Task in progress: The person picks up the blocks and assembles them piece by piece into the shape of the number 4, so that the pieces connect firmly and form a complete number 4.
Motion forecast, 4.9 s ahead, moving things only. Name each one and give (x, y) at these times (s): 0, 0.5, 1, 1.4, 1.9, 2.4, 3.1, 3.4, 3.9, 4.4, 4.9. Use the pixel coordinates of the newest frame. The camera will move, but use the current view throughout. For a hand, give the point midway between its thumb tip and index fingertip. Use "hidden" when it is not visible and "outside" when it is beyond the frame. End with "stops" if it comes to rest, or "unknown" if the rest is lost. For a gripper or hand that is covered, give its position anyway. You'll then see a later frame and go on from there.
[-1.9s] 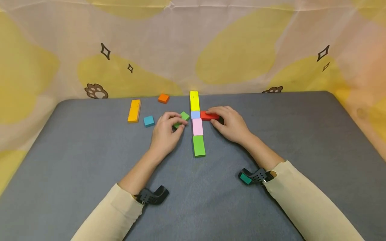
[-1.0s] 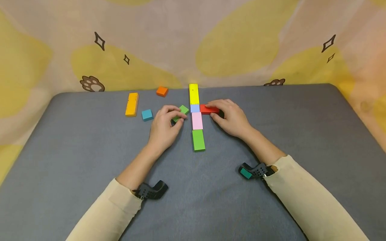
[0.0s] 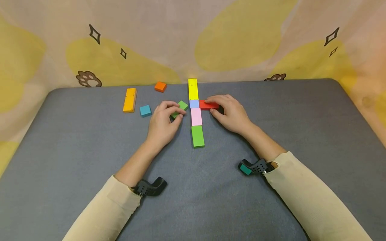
left hand: (181, 115) (181, 115) (180, 115) (180, 114) (187, 112) (190, 113) (182, 108) (177, 106) stops
right hand: (206, 106) (206, 106) (205, 106) (205, 106) (205, 106) (204, 105) (205, 103) (200, 108) (195, 115) stops

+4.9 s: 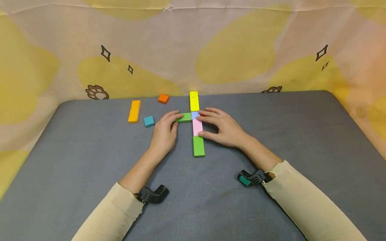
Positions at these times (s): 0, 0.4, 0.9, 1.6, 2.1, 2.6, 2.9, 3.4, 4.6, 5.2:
small teal square block: (149, 121) (149, 121) (149, 121) (149, 121) (149, 121) (149, 121) (149, 121) (149, 120) (164, 115) (166, 117)
left hand: (178, 119) (181, 119) (183, 120) (184, 121) (182, 120) (181, 119) (168, 114) (147, 120) (160, 115) (162, 117)

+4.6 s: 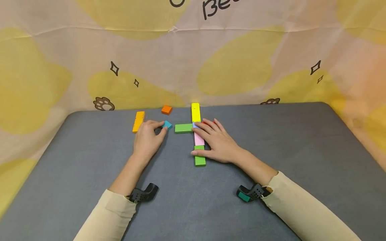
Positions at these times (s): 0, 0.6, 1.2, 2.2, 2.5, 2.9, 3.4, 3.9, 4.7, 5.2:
long yellow-orange block: (139, 122) (139, 122) (139, 122) (139, 122) (139, 122) (139, 122) (139, 121) (139, 122) (150, 123) (156, 124)
left hand: (163, 125) (165, 128) (166, 131) (166, 130) (166, 130) (166, 128) (139, 120) (139, 122) (148, 126) (154, 127)

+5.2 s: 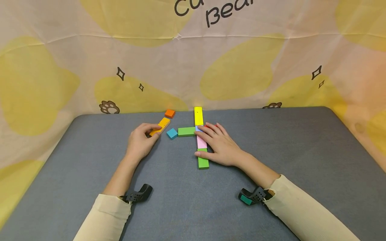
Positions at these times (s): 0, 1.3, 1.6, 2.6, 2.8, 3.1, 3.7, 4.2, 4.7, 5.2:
long yellow-orange block: (160, 127) (170, 126) (170, 126) (175, 123) (175, 124) (174, 123) (174, 123) (174, 123) hidden hidden
small orange square block: (170, 114) (170, 114) (170, 114) (170, 114) (170, 114) (170, 114) (170, 113) (171, 112) (186, 109) (187, 114)
left hand: (157, 130) (165, 125) (167, 123) (172, 120) (169, 118) (164, 114) (169, 111) (171, 111) (184, 109) (186, 114)

